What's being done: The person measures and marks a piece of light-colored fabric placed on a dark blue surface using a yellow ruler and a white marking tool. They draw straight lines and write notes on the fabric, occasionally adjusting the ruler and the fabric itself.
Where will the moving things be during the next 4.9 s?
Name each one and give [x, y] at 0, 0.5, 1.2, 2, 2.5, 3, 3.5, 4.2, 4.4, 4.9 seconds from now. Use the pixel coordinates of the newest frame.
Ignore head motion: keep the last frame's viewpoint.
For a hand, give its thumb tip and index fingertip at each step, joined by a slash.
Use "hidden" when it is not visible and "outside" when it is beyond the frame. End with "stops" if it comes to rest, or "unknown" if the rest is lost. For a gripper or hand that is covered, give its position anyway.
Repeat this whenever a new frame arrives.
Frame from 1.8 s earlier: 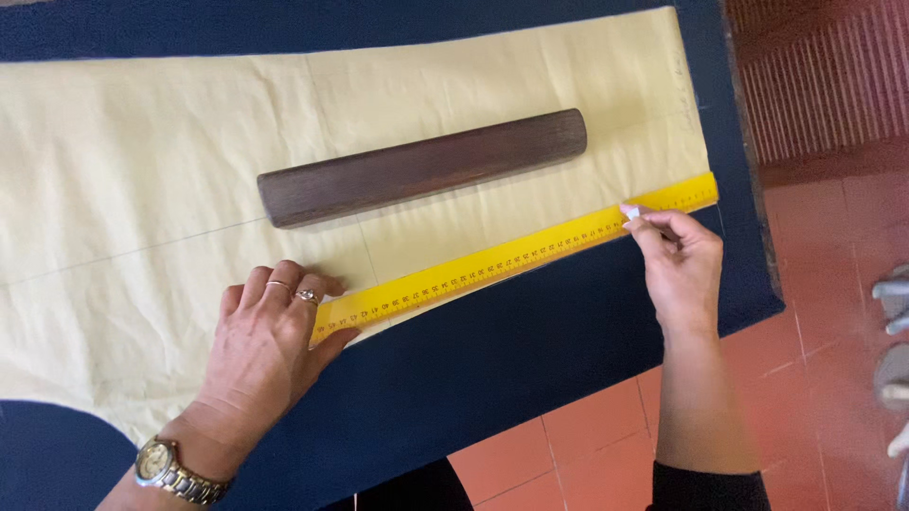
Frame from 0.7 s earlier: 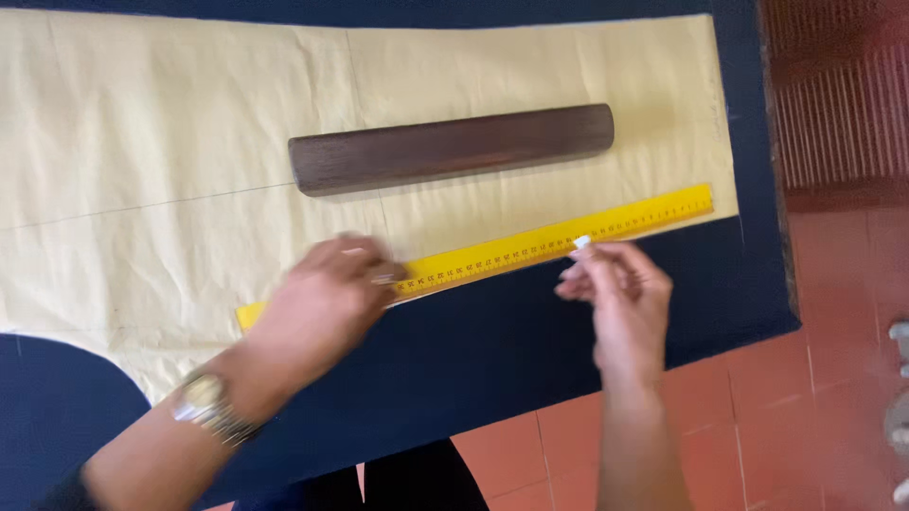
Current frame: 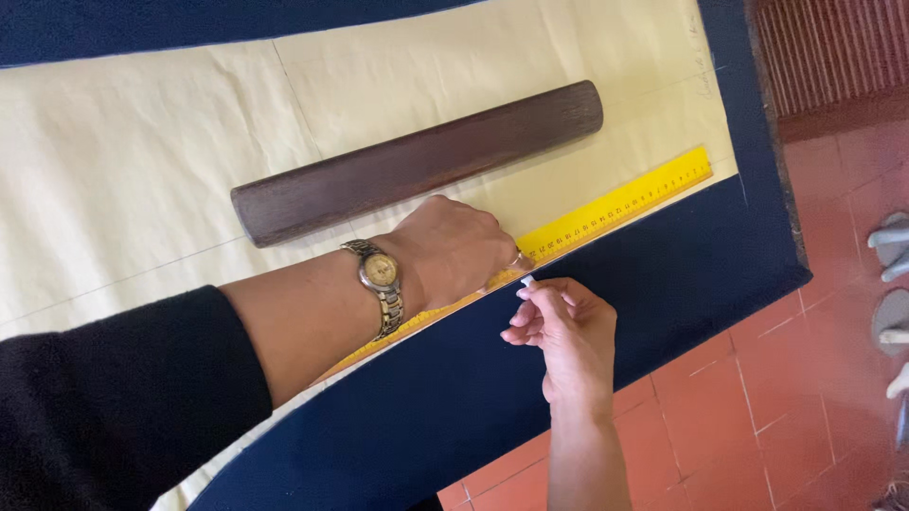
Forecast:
small white tailor's chalk: [528, 281] [527, 278] [515, 284] [522, 285] [509, 290] [494, 297] [477, 312] [466, 313] [466, 313] [513, 291]
left hand: [483, 285]/[476, 285] [466, 287]/[464, 281] [467, 267]/[466, 281] [469, 269]/[466, 282] [475, 262]/[470, 278] [477, 261]/[472, 279] [473, 269]/[460, 288] [451, 284]/[478, 280] [451, 285]/[477, 281] [454, 277]/[459, 293]
right hand: [525, 287]/[524, 297] [523, 284]/[525, 296] [512, 291]/[514, 301] [518, 292]/[519, 303] [504, 296]/[507, 306] [491, 303]/[494, 313] [477, 320]/[472, 330] [469, 320]/[457, 329] [470, 316]/[458, 329] [511, 298]/[508, 304]

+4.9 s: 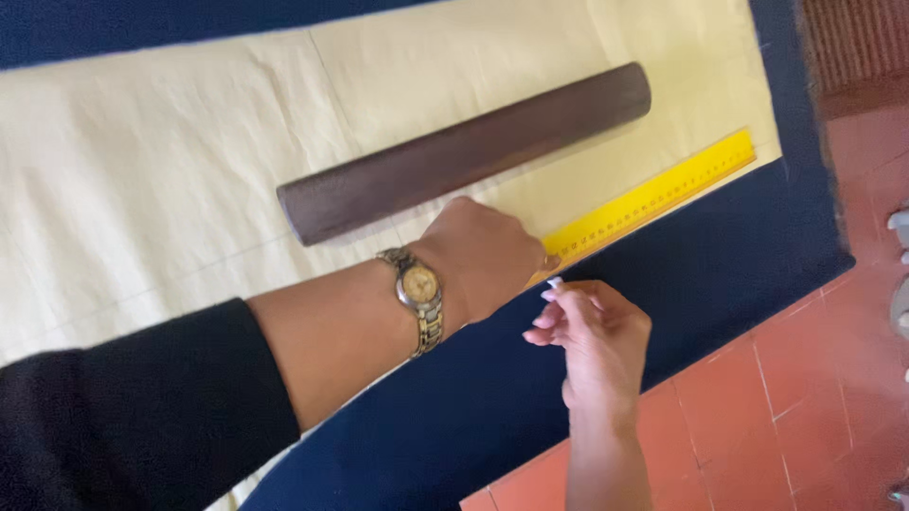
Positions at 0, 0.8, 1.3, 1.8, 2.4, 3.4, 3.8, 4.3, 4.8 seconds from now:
yellow ruler: [555, 250] [532, 261] [528, 270] [524, 269] [527, 263] stops
small white tailor's chalk: [555, 282] [534, 307] [541, 314] [529, 315] [512, 302] [480, 320] [497, 314] [488, 319] [477, 331]
left hand: [497, 270]/[502, 286] [484, 284]/[481, 303] [478, 286]/[471, 307] [472, 285]/[465, 308] [474, 280]/[463, 302] [476, 281]/[467, 299] [472, 286]/[467, 301] [470, 292]/[473, 304] [470, 292]/[479, 300]
right hand: [554, 290]/[551, 296] [531, 316]/[528, 320] [540, 321]/[537, 329] [528, 322]/[523, 328] [512, 309]/[509, 318] [480, 326]/[479, 337] [498, 320]/[493, 327] [485, 323]/[482, 331] [475, 341]/[472, 347]

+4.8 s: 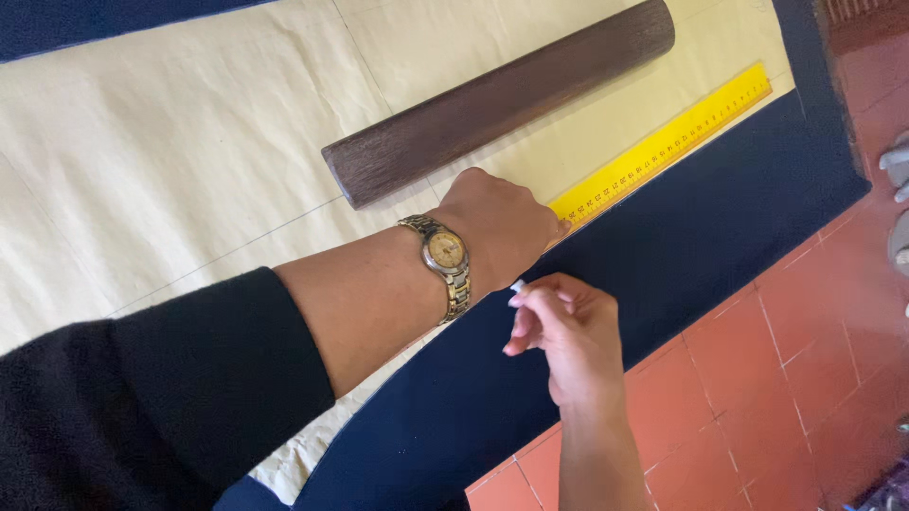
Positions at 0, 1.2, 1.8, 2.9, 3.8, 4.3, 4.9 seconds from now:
yellow ruler: [565, 209] [552, 222] [548, 222] [544, 224] [545, 223] [556, 223] [556, 232]
small white tailor's chalk: [517, 285] [506, 292] [500, 299] hidden [538, 341] [668, 334] [727, 280]
left hand: [510, 245]/[516, 254] [487, 260]/[485, 273] [486, 273]/[491, 272] [486, 276]/[544, 246] [472, 252]/[537, 248] [482, 269]/[506, 260] [531, 290]/[542, 248]
right hand: [517, 295]/[514, 302] [508, 301]/[502, 308] [503, 299]/[499, 307] [495, 308]/[482, 321] [545, 354]/[531, 365] [672, 335]/[672, 342] [735, 281]/[731, 275]

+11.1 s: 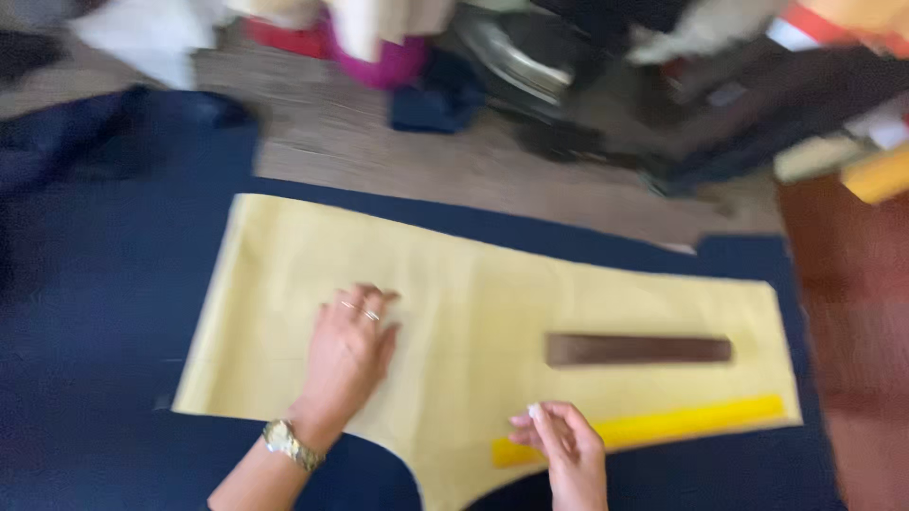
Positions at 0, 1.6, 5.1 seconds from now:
small white tailor's chalk: [534, 410] [764, 481] [715, 384]
long dark wooden block: [638, 349] [580, 180] hidden
left hand: [394, 325]/[394, 297] [574, 211]/[583, 169] unknown
right hand: [536, 412]/[531, 415] [768, 482]/[754, 482] [718, 396]/[714, 387]

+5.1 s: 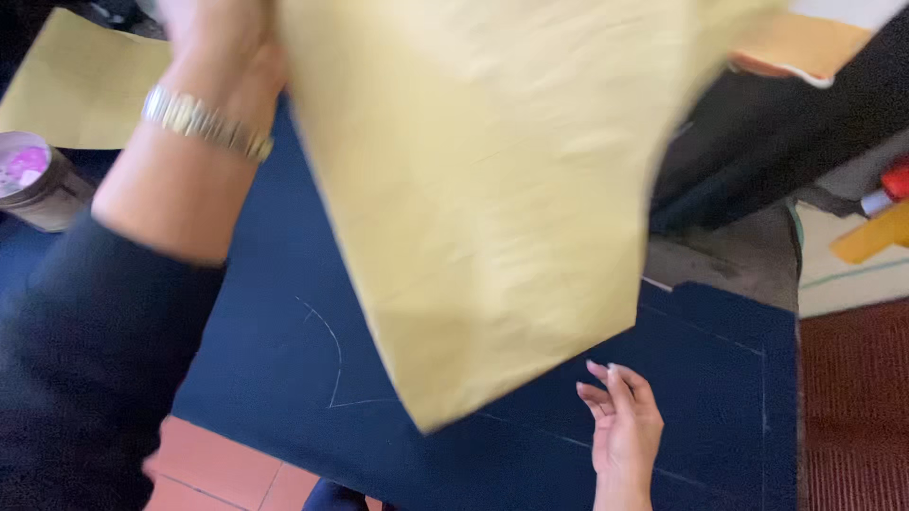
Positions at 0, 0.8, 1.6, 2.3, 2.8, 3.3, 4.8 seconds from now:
small white tailor's chalk: [612, 366] [518, 355] [480, 337] [434, 325] hidden hidden hidden
pale yellow trouser pattern piece: hidden [364, 304] [368, 305] [325, 294] [332, 262] [214, 124] [190, 69]
right hand: [610, 377]/[612, 371] [523, 362]/[519, 362] [479, 341]/[478, 340] [431, 327]/[431, 330] unknown

